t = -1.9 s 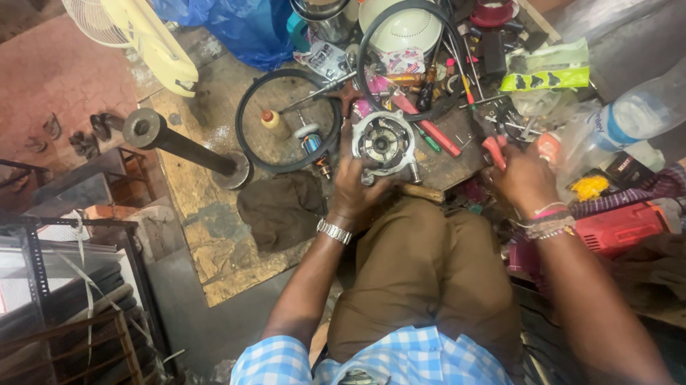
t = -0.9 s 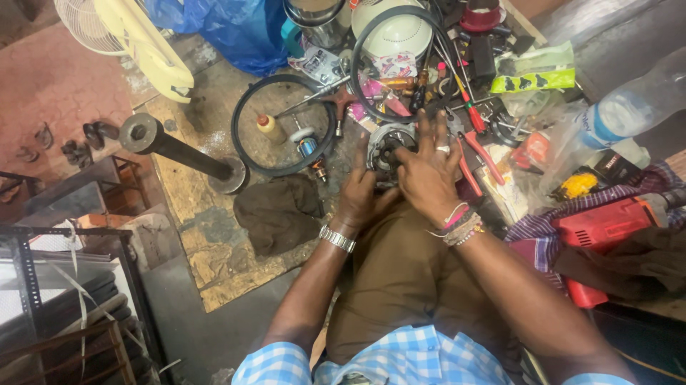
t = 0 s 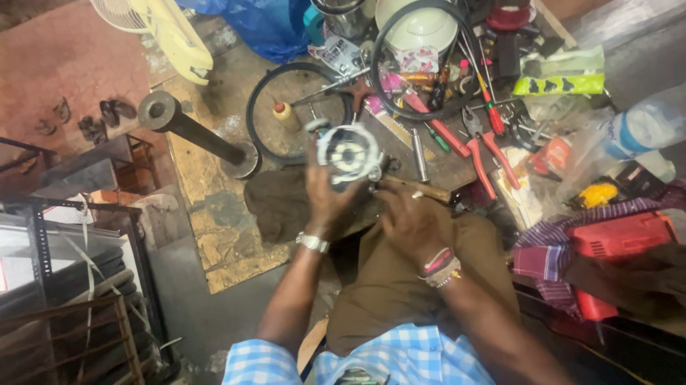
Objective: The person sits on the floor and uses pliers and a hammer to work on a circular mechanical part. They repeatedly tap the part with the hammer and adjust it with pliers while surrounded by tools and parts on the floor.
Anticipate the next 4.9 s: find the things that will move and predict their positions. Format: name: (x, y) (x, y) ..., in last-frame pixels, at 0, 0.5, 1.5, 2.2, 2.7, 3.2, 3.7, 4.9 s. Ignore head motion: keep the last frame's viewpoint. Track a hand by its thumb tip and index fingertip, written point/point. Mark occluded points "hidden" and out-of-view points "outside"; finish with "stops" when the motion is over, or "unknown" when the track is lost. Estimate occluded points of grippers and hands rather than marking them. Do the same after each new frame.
round silver motor housing: (349, 155) (306, 177) (300, 180) stops
ball-peen hammer with wooden handle: (407, 186) (395, 174) (438, 175) (431, 163) (431, 163) (431, 163) (428, 165) (410, 135)
cylindrical steel socket tool: (419, 155) (419, 155) (395, 150) (462, 122) (431, 132) (478, 103) (478, 118) (478, 118)
small dark metal ring: hidden hidden (389, 149) (389, 149) (389, 149) (385, 139) (381, 138) (379, 138)
left hand: (362, 176)/(339, 164) (324, 198)/(299, 193) (401, 178)/(386, 178) (390, 172)/(377, 154) (397, 153)/(384, 138) (397, 155)/(384, 145) stops
right hand: (387, 209)/(381, 188) (407, 188)/(407, 169) (452, 192)/(455, 179) (449, 138)/(451, 135) (432, 149)/(435, 125) (472, 135)/(487, 117) (437, 185)/(442, 167) (418, 157)/(420, 129)

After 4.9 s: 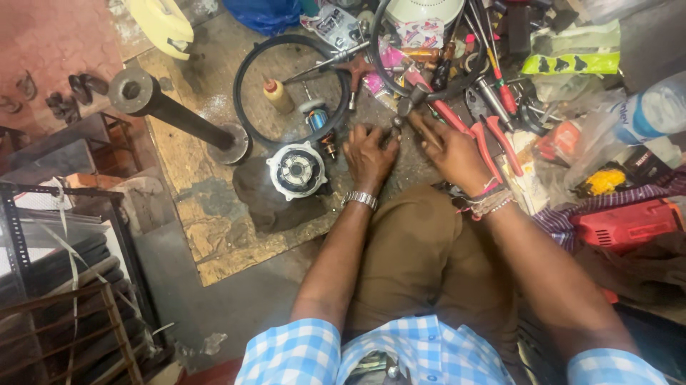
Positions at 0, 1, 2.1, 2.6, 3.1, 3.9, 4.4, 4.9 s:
ball-peen hammer with wooden handle: (419, 121) (414, 121) (431, 168) stops
right hand: (426, 145)/(428, 114) (426, 141)/(424, 112) (453, 189)/(448, 167) (454, 112)/(462, 104) (445, 126)/(445, 120) (433, 138)/(429, 121) (424, 132)/(418, 122) (414, 131)/(409, 123)

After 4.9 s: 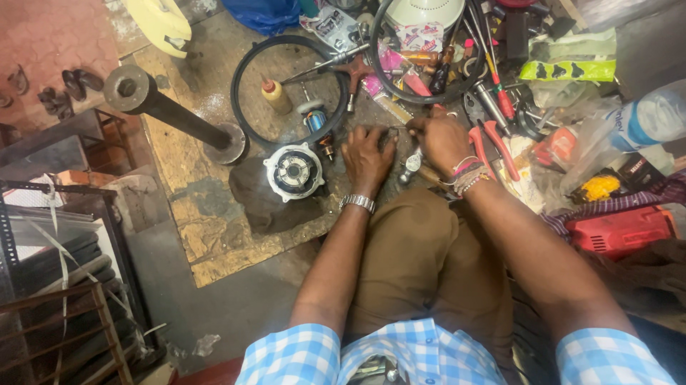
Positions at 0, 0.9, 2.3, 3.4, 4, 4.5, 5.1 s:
ball-peen hammer with wooden handle: (427, 172) (427, 172) (412, 137) (426, 125) (417, 125) (420, 112) (424, 111)
right hand: (414, 134)/(410, 126) (450, 133)/(442, 112) (423, 161)/(421, 135) (432, 153)/(436, 127) (424, 148)/(426, 123) (428, 139)/(427, 114) (431, 143)/(431, 113)

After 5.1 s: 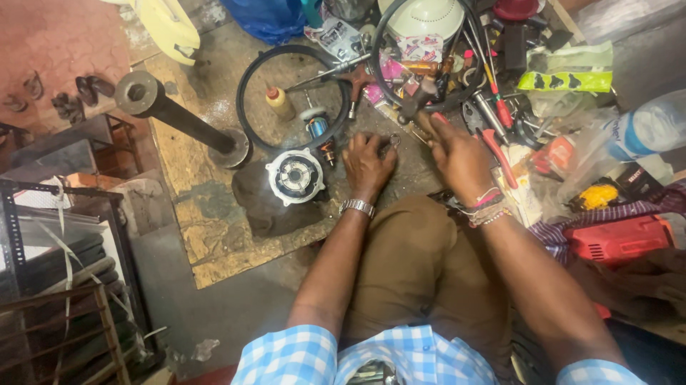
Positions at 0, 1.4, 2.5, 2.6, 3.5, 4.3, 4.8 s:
red-handled pliers: (486, 138) (486, 138) (486, 138) (486, 138) (391, 152) (365, 188) (366, 184)
ball-peen hammer with wooden handle: (423, 118) (434, 177) (429, 180) stops
cylindrical steel socket tool: (489, 114) (489, 114) (482, 97) (497, 84) (415, 170) (399, 133) (402, 134)
dark brown cloth: (270, 207) (270, 204) (243, 193) stops
left hand: (393, 151)/(386, 142) (260, 210)/(247, 205) (405, 146)/(396, 140) (408, 159)/(400, 151) (401, 147)/(404, 136) (360, 206)/(363, 196) (361, 206)/(361, 196)
right hand: (431, 148)/(431, 120) (477, 191)/(478, 173) (492, 102)/(494, 95) (496, 97)/(506, 85) (401, 177)/(401, 166) (403, 148)/(404, 135) (405, 149)/(397, 129)

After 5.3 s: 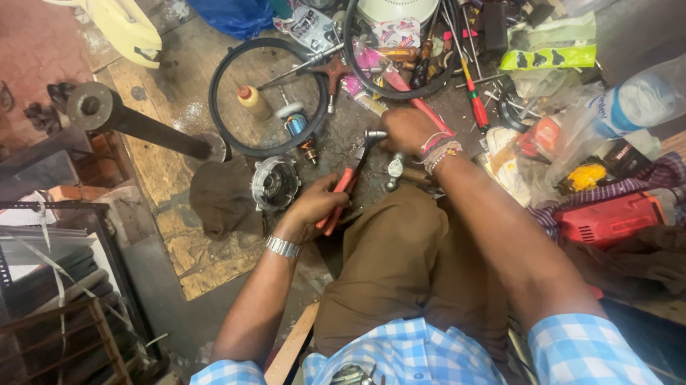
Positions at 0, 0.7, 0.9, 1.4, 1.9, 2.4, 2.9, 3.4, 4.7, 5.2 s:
red-handled pliers: (347, 180) (348, 179) (349, 180) (339, 180) (344, 126) stops
cylindrical steel socket tool: (376, 135) (380, 133) (381, 133) (398, 117) (437, 106) (421, 109) (412, 115) (414, 116) (428, 111) (401, 118)
left hand: (347, 201)/(352, 188) (348, 201)/(351, 191) (348, 205)/(348, 195) (339, 205)/(335, 187) (381, 156)/(369, 141) (377, 151)/(375, 138) (373, 144)/(370, 133) (379, 144)/(374, 131) (380, 139)/(374, 136) (383, 142)/(373, 141)
right hand: (389, 149)/(372, 132) (382, 150)/(378, 133) (382, 149)/(379, 133) (393, 132)/(394, 114) (430, 106)/(446, 90) (412, 110)/(432, 79) (406, 118)/(415, 85) (405, 124)/(424, 83) (417, 118)/(442, 84) (397, 124)/(409, 91)

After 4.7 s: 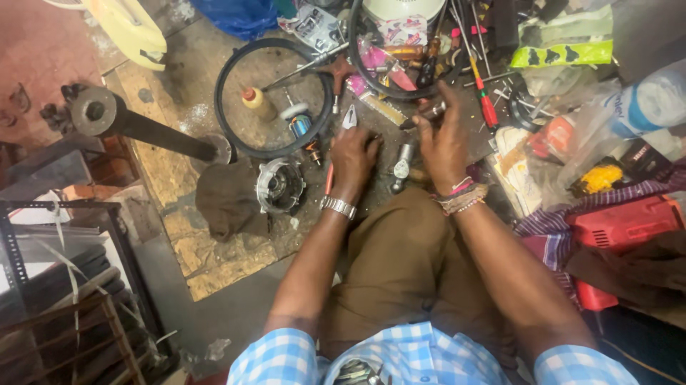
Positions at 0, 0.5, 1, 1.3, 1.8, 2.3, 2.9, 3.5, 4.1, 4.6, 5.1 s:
cylindrical steel socket tool: (429, 112) (403, 119) (398, 118) (396, 117) (395, 118) (392, 122) (396, 124) (397, 123) (390, 124) (418, 96) (424, 123)
right hand: (419, 118)/(444, 83) (398, 125)/(410, 91) (393, 125)/(401, 92) (391, 125)/(402, 92) (394, 128)/(404, 100) (393, 130)/(398, 102) (393, 129)/(395, 99) (390, 131)/(399, 102) (386, 133)/(390, 104) (409, 116)/(421, 74) (432, 135)/(425, 108)

